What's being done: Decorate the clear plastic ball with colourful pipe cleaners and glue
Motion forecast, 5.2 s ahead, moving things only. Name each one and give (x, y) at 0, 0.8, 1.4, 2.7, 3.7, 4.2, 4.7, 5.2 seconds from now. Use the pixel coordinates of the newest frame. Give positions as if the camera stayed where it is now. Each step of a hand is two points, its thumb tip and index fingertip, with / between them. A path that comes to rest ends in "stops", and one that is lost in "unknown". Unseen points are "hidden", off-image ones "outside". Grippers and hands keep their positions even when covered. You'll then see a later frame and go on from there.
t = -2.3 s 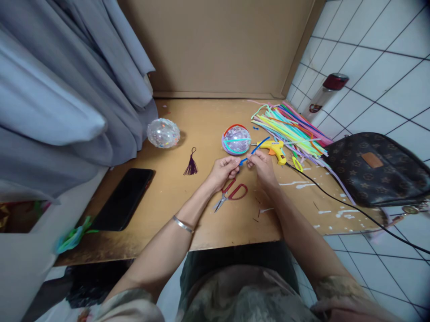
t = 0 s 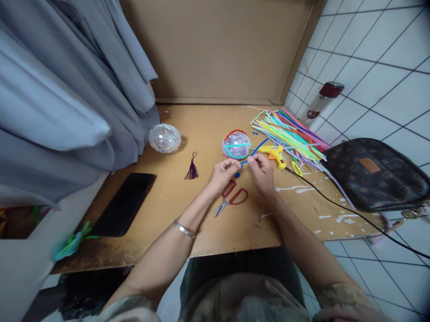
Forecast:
blue pipe cleaner: (253, 154) (254, 159) (254, 157) (253, 157) (241, 166) (251, 158) (249, 158) (243, 163)
left hand: (243, 167)/(239, 170) (245, 165)/(240, 169) (244, 166)/(239, 170) (248, 168)/(242, 172) (236, 158)/(231, 165) (247, 163)/(240, 169) (245, 162)/(239, 169) (238, 158)/(233, 165)
right hand: (248, 158)/(250, 166) (250, 158)/(251, 162) (247, 157)/(249, 163) (248, 158)/(250, 161) (237, 166)/(237, 171) (248, 158)/(250, 163) (247, 157)/(251, 164) (240, 164)/(243, 171)

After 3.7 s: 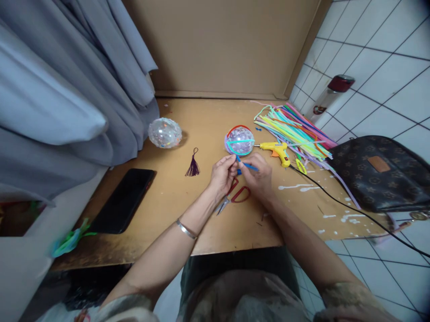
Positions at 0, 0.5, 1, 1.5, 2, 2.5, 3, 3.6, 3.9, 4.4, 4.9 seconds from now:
blue pipe cleaner: (245, 164) (255, 155) (253, 155) (246, 160) (243, 165) (251, 158) (253, 158) (247, 155) (251, 159) (244, 162) (242, 168)
left hand: (239, 155)/(234, 162) (251, 160)/(243, 167) (249, 160)/(242, 167) (241, 155)/(236, 163) (238, 155)/(234, 164) (246, 161)/(242, 161) (252, 162)/(244, 168) (246, 157)/(236, 166) (249, 159)/(241, 168) (240, 153)/(233, 164) (240, 156)/(234, 165)
right hand: (240, 163)/(240, 168) (252, 155)/(254, 161) (251, 154)/(255, 161) (244, 161)/(246, 169) (240, 165)/(241, 168) (248, 158)/(250, 159) (249, 157)/(256, 161) (256, 152)/(259, 153) (252, 152)/(251, 156) (241, 162)/(242, 169) (237, 166)/(238, 170)

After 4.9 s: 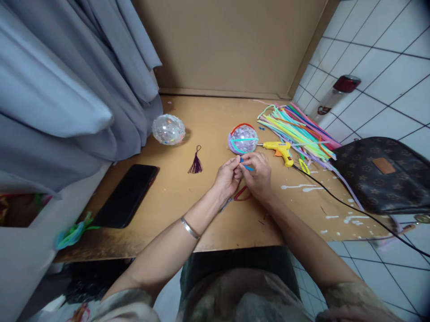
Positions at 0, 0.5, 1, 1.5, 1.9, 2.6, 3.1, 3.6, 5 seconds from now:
blue pipe cleaner: (245, 165) (249, 162) (255, 160) (246, 162) (244, 158) (248, 161) (250, 161) (252, 158) (244, 160)
left hand: (244, 153)/(237, 163) (245, 156)/(242, 161) (252, 157)/(247, 162) (243, 152)/(238, 159) (244, 153)/(241, 158) (247, 155)/(244, 162) (248, 155)/(246, 161) (249, 154)/(245, 163) (248, 154)/(239, 164)
right hand: (240, 163)/(241, 168) (245, 161)/(247, 165) (249, 159)/(252, 163) (245, 161)/(244, 166) (246, 160)/(241, 160) (244, 163)/(243, 159) (245, 164)/(244, 159) (247, 161)/(248, 157) (247, 160)/(243, 166)

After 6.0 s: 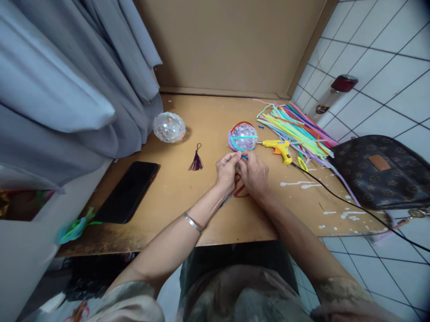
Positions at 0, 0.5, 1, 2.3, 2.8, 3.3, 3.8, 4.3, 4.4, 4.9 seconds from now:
left hand: (243, 150)/(240, 159) (244, 150)/(238, 162) (252, 156)/(244, 161) (244, 148)/(237, 159) (244, 147)/(236, 159) (244, 148)/(237, 161) (250, 158)/(242, 162) (249, 153)/(240, 161) (247, 151)/(239, 159) (242, 149)/(236, 159)
right hand: (241, 158)/(240, 156) (242, 159)/(241, 157) (244, 160)/(244, 157) (242, 160)/(240, 164) (239, 158)/(240, 159) (241, 156)/(239, 157) (242, 159)/(238, 157) (249, 157)/(244, 160) (249, 157)/(244, 162) (238, 156)/(239, 162)

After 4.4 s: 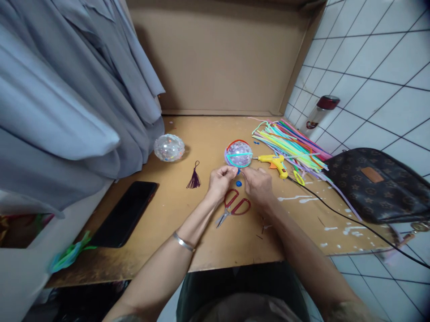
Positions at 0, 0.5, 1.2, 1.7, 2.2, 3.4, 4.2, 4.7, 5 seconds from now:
left hand: (242, 169)/(235, 176) (237, 167)/(231, 176) (240, 170)/(235, 170) (243, 172)/(237, 168) (244, 173)/(238, 174) (240, 174)/(235, 175) (244, 180)/(239, 182) (243, 172)/(238, 176) (242, 168)/(236, 177)
right hand: (244, 174)/(240, 178) (234, 173)/(236, 178) (238, 173)/(239, 178) (242, 171)/(240, 175) (242, 173)/(239, 175) (239, 175)/(240, 179) (238, 178)/(237, 178) (244, 172)/(240, 174) (240, 174)/(239, 180)

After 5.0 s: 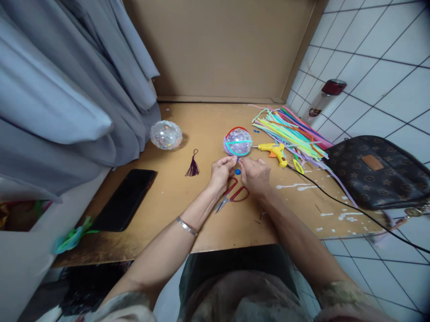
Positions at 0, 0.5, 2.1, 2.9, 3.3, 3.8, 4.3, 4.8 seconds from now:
left hand: (241, 155)/(235, 165) (237, 154)/(232, 162) (242, 158)/(239, 166) (245, 162)/(238, 168) (243, 159)/(236, 165) (246, 163)/(238, 168) (243, 157)/(236, 163) (239, 155)/(233, 162)
right hand: (239, 162)/(238, 168) (232, 165)/(233, 167) (241, 162)/(241, 162) (248, 155)/(245, 158) (246, 157)/(243, 160) (248, 157)/(244, 158) (245, 158)/(241, 161) (240, 161)/(236, 163)

